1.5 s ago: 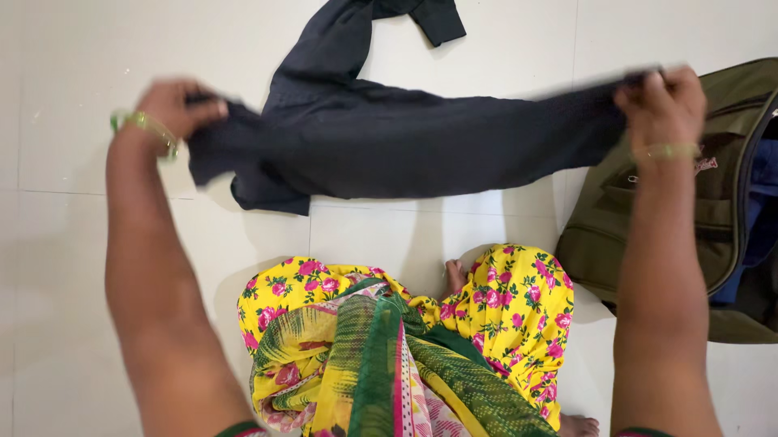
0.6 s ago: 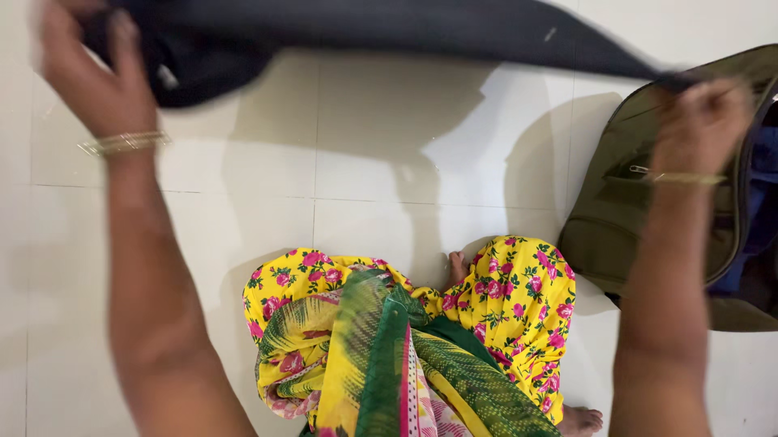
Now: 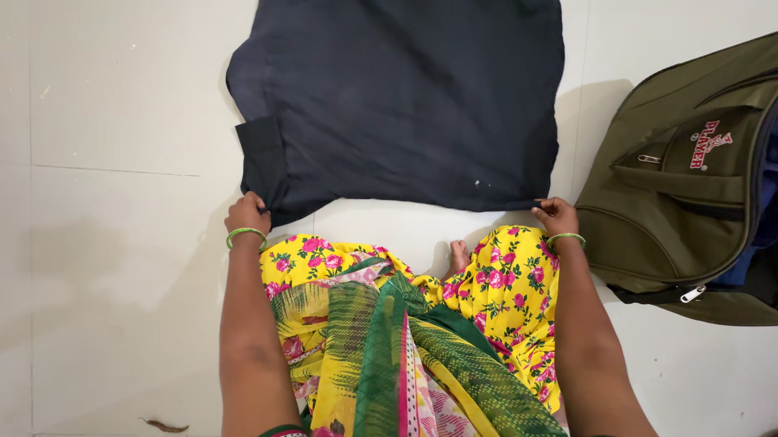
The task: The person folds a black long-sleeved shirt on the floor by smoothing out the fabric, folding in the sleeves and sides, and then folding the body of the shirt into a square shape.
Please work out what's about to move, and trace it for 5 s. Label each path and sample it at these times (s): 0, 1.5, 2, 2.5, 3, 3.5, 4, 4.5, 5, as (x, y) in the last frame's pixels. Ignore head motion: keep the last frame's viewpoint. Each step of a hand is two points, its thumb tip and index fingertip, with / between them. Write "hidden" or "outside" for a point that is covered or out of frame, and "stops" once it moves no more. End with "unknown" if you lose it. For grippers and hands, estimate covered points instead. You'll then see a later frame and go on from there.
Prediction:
black long-sleeved shirt: (401, 100) (399, 110) (399, 109) (399, 114) stops
left hand: (265, 213)/(259, 206) (244, 195)/(229, 183) (274, 180)/(261, 181) (260, 203)/(252, 213) (264, 221)/(254, 226) (276, 224)/(265, 224) (259, 250)/(244, 258) (358, 173)/(355, 150) (307, 186)/(286, 162)
right hand: (531, 207)/(538, 202) (497, 198)/(501, 177) (501, 208)/(516, 176) (502, 214)/(517, 179) (502, 215)/(518, 181) (504, 211)/(520, 180) (505, 210)/(520, 181) (402, 194)/(409, 164) (503, 178)/(526, 154)

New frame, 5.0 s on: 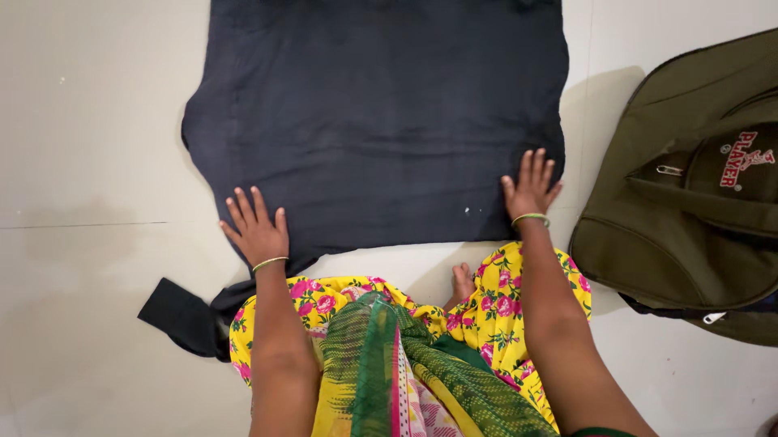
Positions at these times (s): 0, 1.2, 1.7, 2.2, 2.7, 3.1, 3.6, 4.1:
left hand: (284, 210)/(257, 187) (339, 192)/(308, 171) (359, 203)/(332, 182) stops
right hand: (501, 179)/(526, 151) (474, 172)/(495, 145) (481, 165)/(499, 133) (560, 121)/(569, 121) (522, 116)/(529, 115) (471, 139)/(489, 104) (502, 130)/(526, 100) (531, 129)/(560, 106)

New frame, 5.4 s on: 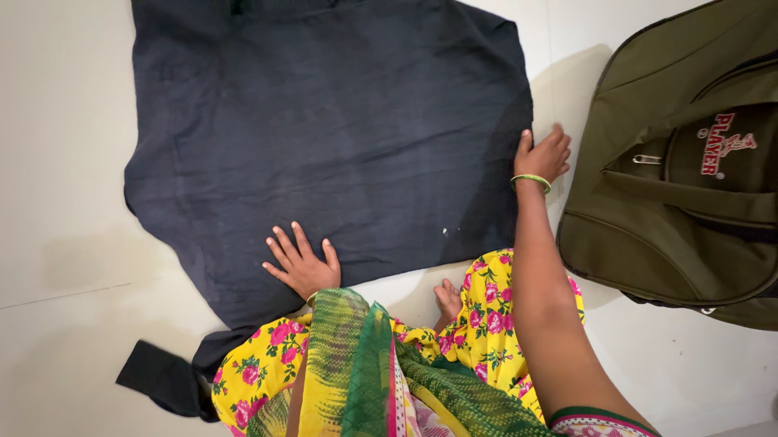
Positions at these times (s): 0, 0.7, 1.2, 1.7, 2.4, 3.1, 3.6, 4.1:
black long-sleeved shirt: (334, 146) (336, 149) (336, 138) (333, 130) stops
left hand: (325, 240)/(293, 224) (327, 240)/(295, 223) (325, 232)/(292, 216) (325, 228)/(292, 210) stops
right hand: (523, 132)/(555, 122) (536, 122)/(542, 110) (402, 124)/(402, 81) (509, 1)/(517, 11) outside (513, 18)/outside outside (432, 49)/(439, 14)

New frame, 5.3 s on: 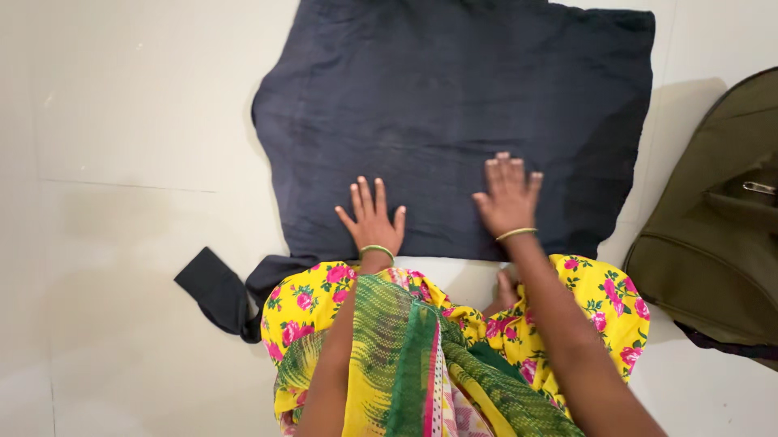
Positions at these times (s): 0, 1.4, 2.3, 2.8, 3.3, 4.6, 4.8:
black long-sleeved shirt: (447, 127) (440, 142) stops
left hand: (395, 206)/(369, 179) (291, 215)/(264, 190) (318, 178)/(300, 146) (380, 206)/(373, 176) (294, 224)/(268, 198) (305, 184)/(289, 164) (389, 176)/(388, 140)
right hand: (479, 196)/(497, 161) (557, 239)/(589, 198) (556, 205)/(586, 171) (446, 241)/(451, 196) (565, 253)/(593, 203) (515, 206)/(536, 170) (438, 200)/(443, 157)

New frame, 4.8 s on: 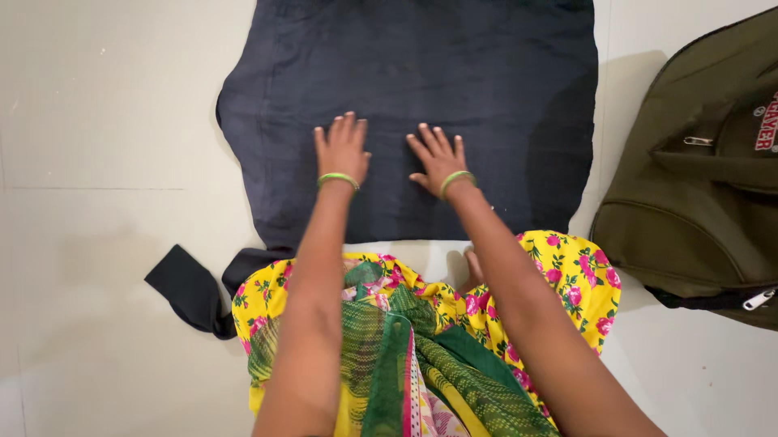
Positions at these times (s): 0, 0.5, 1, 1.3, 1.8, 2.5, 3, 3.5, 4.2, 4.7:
black long-sleeved shirt: (411, 117) (410, 119) (405, 127) (404, 128) (408, 133) (407, 133) (405, 138) (409, 141) (405, 134) (410, 127)
left hand: (364, 157)/(359, 120) (325, 169)/(312, 135) (354, 195)/(339, 165) (358, 215)/(354, 180) (283, 209)/(256, 181) (277, 223)/(260, 206) (263, 248)/(240, 232) (285, 250)/(270, 241) (261, 202)/(251, 198) (261, 150)/(252, 146)
right hand: (414, 176)/(415, 133) (503, 163)/(522, 127) (448, 208)/(454, 173) (454, 220)/(456, 179) (520, 217)/(537, 179) (548, 210)/(562, 210) (510, 229)/(518, 214) (502, 246)/(509, 214) (518, 207)/(519, 203) (522, 215)/(520, 185)

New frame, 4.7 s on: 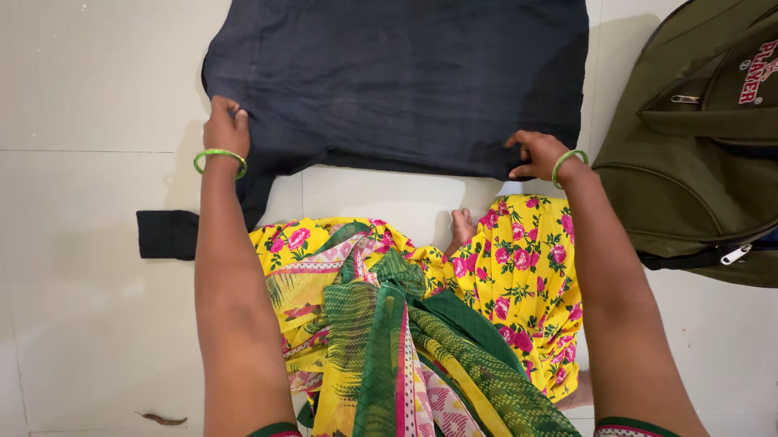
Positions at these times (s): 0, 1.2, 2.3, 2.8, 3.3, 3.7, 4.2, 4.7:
left hand: (242, 112)/(232, 108) (253, 177)/(206, 158) (178, 46)/(133, 12) (241, 136)/(221, 132) (217, 132)/(209, 130) (232, 143)/(220, 148) (240, 117)/(227, 111) (247, 110)/(231, 103)
right hand: (512, 176)/(510, 146) (551, 116)/(554, 107) (523, 144)/(528, 129) (551, 139)/(572, 125) (561, 137)/(575, 134) (559, 140)/(577, 125) (556, 118)/(564, 112) (558, 110)/(565, 103)

